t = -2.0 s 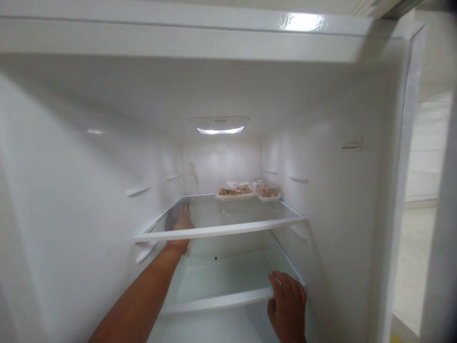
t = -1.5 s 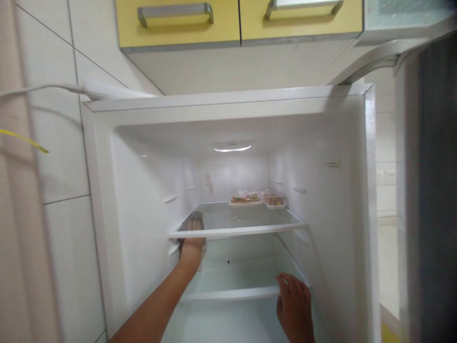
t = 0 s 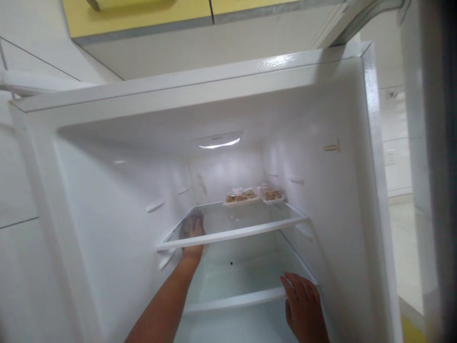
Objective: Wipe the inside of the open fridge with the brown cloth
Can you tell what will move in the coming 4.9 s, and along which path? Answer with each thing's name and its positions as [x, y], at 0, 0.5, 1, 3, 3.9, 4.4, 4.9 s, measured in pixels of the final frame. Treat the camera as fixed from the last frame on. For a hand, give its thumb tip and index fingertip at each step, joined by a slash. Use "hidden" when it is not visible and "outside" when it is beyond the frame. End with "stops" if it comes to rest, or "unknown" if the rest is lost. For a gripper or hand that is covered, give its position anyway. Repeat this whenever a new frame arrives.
brown patterned cloth: [182, 250] [188, 238] [160, 286] [246, 232] [203, 221] [227, 222] [257, 224]
right hand: [293, 295]/[280, 280] [294, 298]/[280, 280] [300, 303]/[281, 279] [292, 250]/[278, 222] [284, 241]/[280, 221] [286, 243]/[280, 221] [288, 248]/[281, 222]

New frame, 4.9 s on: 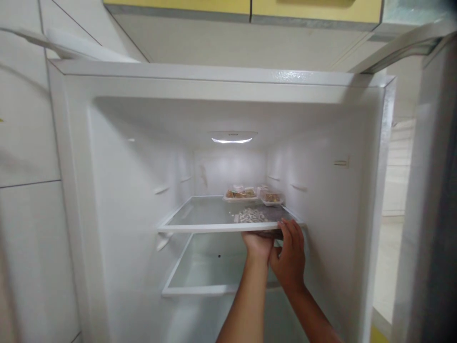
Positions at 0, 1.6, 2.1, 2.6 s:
brown patterned cloth: [256, 221] [203, 211] [220, 228] [258, 219]
left hand: [247, 214]/[256, 206] [188, 201]/[197, 194] [202, 226]/[209, 213] [242, 216]/[248, 207]

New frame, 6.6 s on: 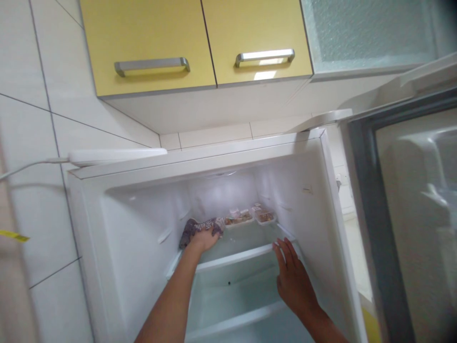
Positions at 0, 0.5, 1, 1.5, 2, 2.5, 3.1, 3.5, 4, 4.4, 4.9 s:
brown patterned cloth: [200, 231] [200, 250] [222, 248] [222, 247] [258, 241] [257, 242] [210, 251] [262, 246] [253, 252] [216, 251] [219, 252]
left hand: [219, 233]/[214, 228] [223, 253]/[216, 245] [272, 259]/[270, 241] [182, 294]/[190, 264] [187, 295]/[190, 268] [190, 291]/[189, 267] stops
right hand: [288, 271]/[275, 245] [284, 270]/[273, 241] [248, 238]/[242, 225] [188, 265]/[200, 250] [232, 253]/[236, 241] [231, 254]/[234, 242] [188, 261]/[189, 251] [242, 254]/[243, 238] [231, 259]/[229, 247] [190, 259]/[191, 254] [199, 269]/[205, 248]

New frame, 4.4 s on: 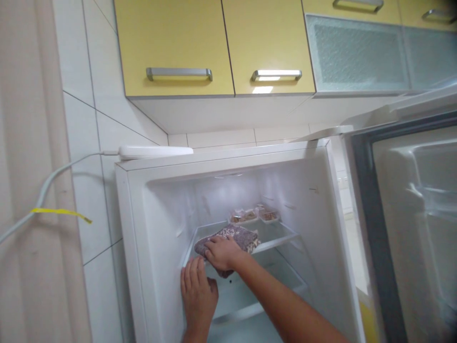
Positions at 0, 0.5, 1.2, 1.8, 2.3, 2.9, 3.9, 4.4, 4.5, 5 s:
brown patterned cloth: [228, 245] [231, 245] [252, 241] [211, 229] [211, 232] [242, 245] [263, 200] [298, 206] [293, 208] [260, 256]
right hand: [205, 251]/[204, 248] [215, 259]/[217, 242] [238, 250]/[233, 241] [196, 237]/[198, 230] [194, 241]/[198, 233] [233, 257]/[227, 243] [266, 210]/[255, 194] [283, 230]/[275, 225] [276, 225]/[271, 221] [266, 222]/[263, 227]

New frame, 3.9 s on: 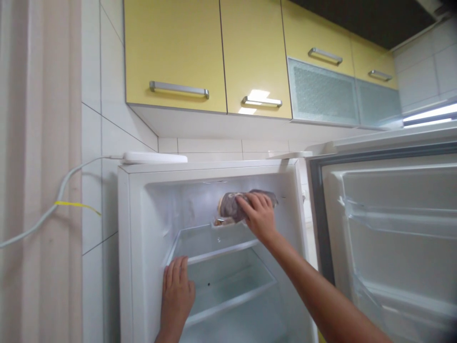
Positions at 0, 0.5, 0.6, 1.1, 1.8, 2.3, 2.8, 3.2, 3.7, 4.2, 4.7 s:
brown patterned cloth: [245, 205] [273, 212] [269, 213] [238, 253] [232, 230] [246, 222] [263, 216] [264, 208] [256, 205] [254, 204] [268, 212]
left hand: [186, 277]/[188, 255] [186, 277]/[188, 255] [186, 277]/[188, 256] [185, 277]/[188, 258] [239, 248]/[230, 223] [232, 258]/[229, 238] [193, 275]/[199, 257] [192, 277]/[200, 257] [194, 270]/[198, 258] [192, 272]/[199, 259] [190, 279]/[199, 258]
right hand: [246, 214]/[238, 199] [259, 231]/[253, 227] [254, 227]/[250, 224] [246, 224]/[243, 228] [236, 236]/[229, 226] [250, 206]/[245, 196] [253, 214]/[253, 209] [256, 216]/[252, 206] [246, 211]/[245, 208] [245, 209]/[244, 209] [260, 217]/[256, 211]

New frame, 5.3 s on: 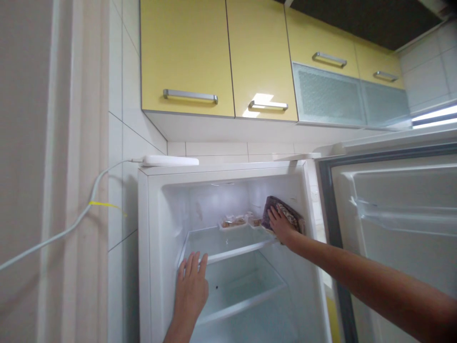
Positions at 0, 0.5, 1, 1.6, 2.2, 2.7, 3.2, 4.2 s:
brown patterned cloth: [283, 217] [277, 213] [277, 198] [284, 203] [268, 195] [256, 197] [262, 195] [273, 210]
right hand: [273, 227]/[267, 221] [269, 228]/[264, 222] [267, 205]/[262, 195] [274, 214]/[271, 200] [261, 205]/[259, 192] [249, 200]/[247, 195] [255, 197]/[253, 194] [267, 217]/[262, 211]

